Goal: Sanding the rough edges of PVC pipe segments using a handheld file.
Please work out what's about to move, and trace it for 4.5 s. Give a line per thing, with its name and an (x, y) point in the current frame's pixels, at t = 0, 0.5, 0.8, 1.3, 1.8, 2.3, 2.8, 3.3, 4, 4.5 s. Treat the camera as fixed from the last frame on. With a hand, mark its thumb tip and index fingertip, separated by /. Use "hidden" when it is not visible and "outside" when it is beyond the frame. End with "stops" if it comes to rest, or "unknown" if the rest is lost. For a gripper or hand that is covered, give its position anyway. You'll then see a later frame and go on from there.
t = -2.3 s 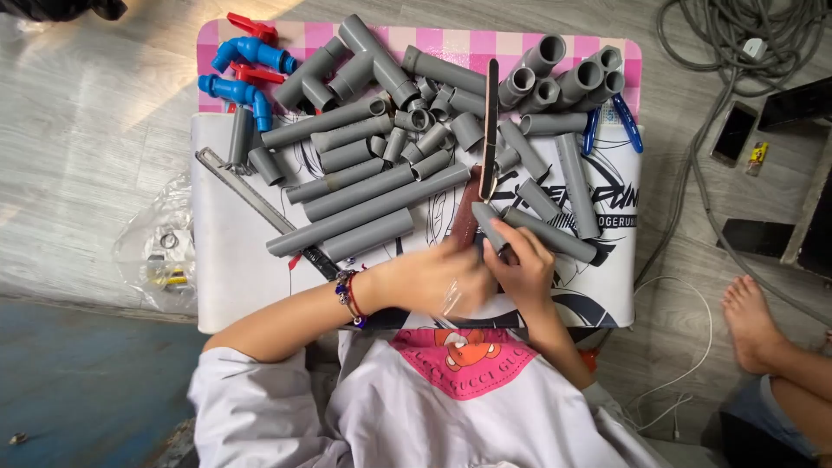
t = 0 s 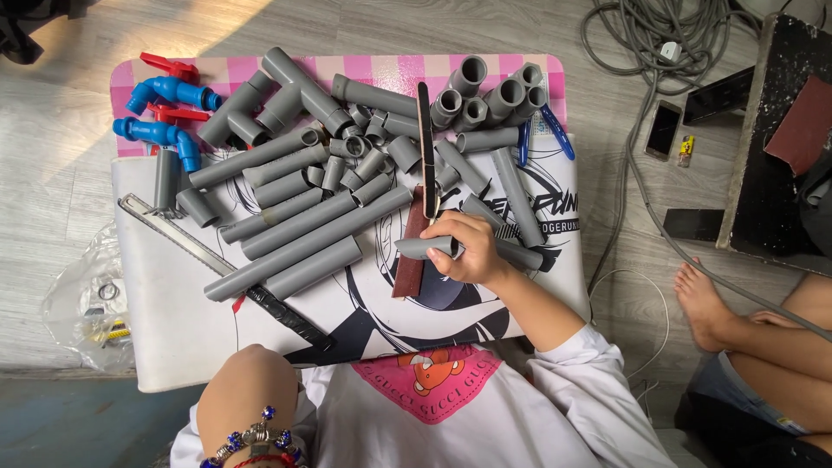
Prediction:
short gray PVC pipe with angled tip: (426, 247) (444, 231) (456, 218) (454, 235) (443, 235) stops
right hand: (426, 247)/(424, 239) (446, 236)/(442, 221) (473, 221)/(465, 201) (469, 238)/(450, 216) (456, 241)/(443, 217) stops

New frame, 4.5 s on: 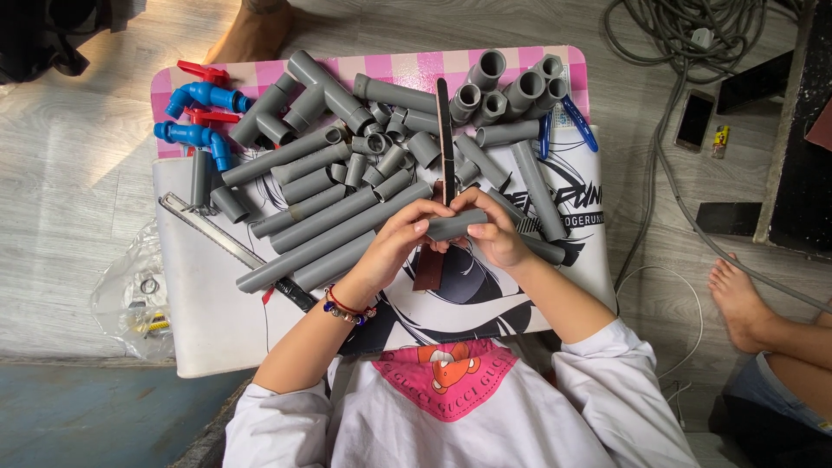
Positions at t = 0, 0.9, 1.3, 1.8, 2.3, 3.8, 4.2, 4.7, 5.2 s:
short gray PVC pipe with angled tip: (456, 225) (458, 224) (458, 227) (476, 226) (460, 244) (483, 209) stops
left hand: (423, 219)/(448, 211) (422, 228)/(451, 210) (421, 224)/(452, 211) (419, 212)/(436, 178) (437, 215)/(444, 188) (444, 217)/(449, 191) (444, 234)/(433, 184) (457, 249)/(437, 185) (459, 252)/(441, 188)
right hand: (472, 231)/(456, 208) (473, 229)/(458, 206) (474, 231)/(460, 208) (469, 239)/(482, 216) (456, 258)/(458, 244) (481, 219)/(487, 199) (482, 224)/(489, 200) (473, 225)/(489, 201) (473, 223)/(488, 200)

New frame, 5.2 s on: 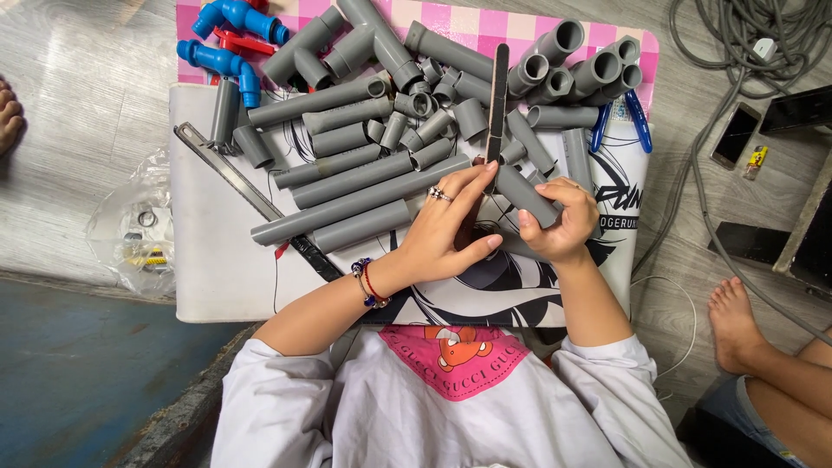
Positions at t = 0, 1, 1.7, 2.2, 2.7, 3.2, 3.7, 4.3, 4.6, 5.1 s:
left hand: (501, 237)/(496, 165) (499, 238)/(496, 231) (498, 245)/(501, 229) (499, 246)/(503, 232) (498, 245)/(502, 232) (495, 242)/(499, 228) (479, 259)/(494, 228) (477, 267)/(495, 228) stops

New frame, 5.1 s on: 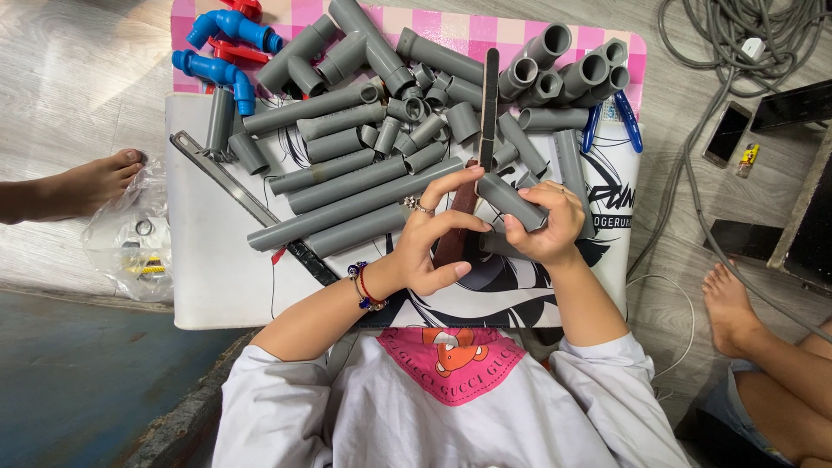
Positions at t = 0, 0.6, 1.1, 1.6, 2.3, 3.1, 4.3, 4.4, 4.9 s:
short gray PVC pipe with angled tip: (511, 204) (508, 204) (510, 204) (491, 212) (494, 205) (500, 203) (492, 215) (492, 214) (464, 182)
left hand: (470, 271)/(489, 230) (472, 272)/(490, 231) (482, 270)/(496, 230) (486, 221)/(485, 189) (483, 203)/(485, 177) (479, 204)/(483, 179) (455, 185)/(490, 188) (454, 180)/(494, 191) (436, 185)/(461, 161)
right hand: (503, 213)/(520, 192) (500, 214)/(517, 193) (499, 210)/(516, 190) (487, 217)/(500, 202) (489, 219)/(502, 211) (490, 213)/(503, 200) (497, 220)/(496, 192) (495, 223)/(492, 193) (509, 261)/(517, 185)

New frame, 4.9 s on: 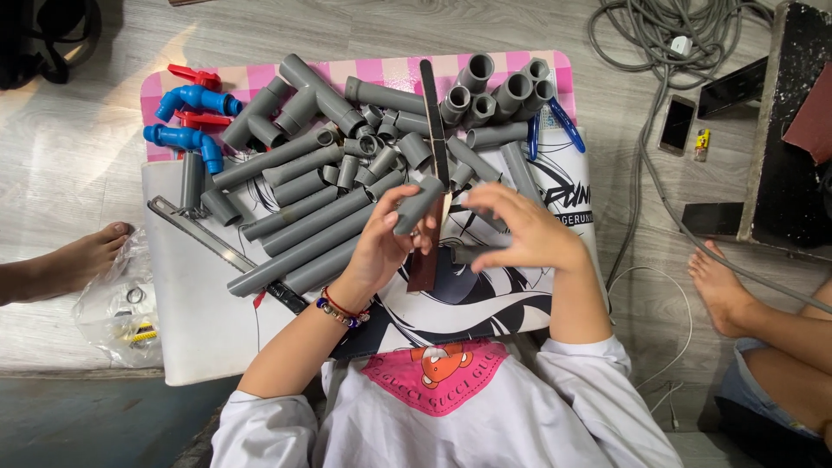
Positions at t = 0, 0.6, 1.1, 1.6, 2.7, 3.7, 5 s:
short gray PVC pipe with angled tip: (417, 205) (406, 200) (412, 202) (413, 200) (402, 197) (425, 207) (412, 208)
long flat black file: (434, 125) (434, 125) (434, 125) (434, 125) (422, 130) (432, 237) (388, 263)
medium-length gray PVC pipe: (489, 256) (488, 249) (558, 172) (552, 170) (506, 169) stops
left hand: (390, 212)/(412, 188) (386, 209)/(402, 182) (396, 213)/(411, 186) (397, 211)/(411, 183) (386, 206)/(403, 179) (415, 218)/(425, 192) (409, 219)/(399, 169)
right hand: (471, 271)/(465, 201) (458, 255)/(448, 230) (565, 149)/(575, 119) (552, 144)/(565, 119) (434, 181)/(446, 183) (482, 187)/(487, 186) (430, 230)/(439, 228)

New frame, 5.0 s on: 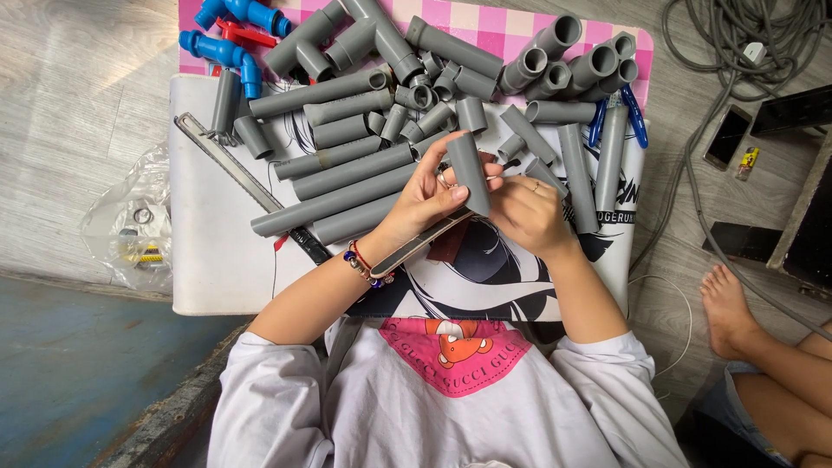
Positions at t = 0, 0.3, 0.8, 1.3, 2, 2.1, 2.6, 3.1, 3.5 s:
short gray PVC pipe with angled tip: (468, 174) (468, 172) (468, 174) (463, 173) (471, 173) (471, 173) (473, 175) (451, 166) (450, 173)
long flat black file: (439, 230) (459, 228) (453, 227) (459, 258) (479, 214) (471, 217) (481, 214) (540, 204) (486, 213)
left hand: (464, 186)/(461, 127) (465, 186)/(459, 126) (472, 193)/(459, 123) (463, 186)/(463, 119) (474, 189)/(472, 125) (474, 189)/(472, 125) (476, 191)/(474, 127) (456, 179)/(453, 117) (455, 186)/(453, 144)
right hand: (479, 201)/(488, 200) (495, 182)/(493, 190) (494, 191)/(498, 200) (491, 200)/(494, 197) (532, 175)/(534, 169) (526, 172)/(530, 171) (536, 172)/(538, 172) (569, 170)/(574, 177) (538, 170)/(541, 174)

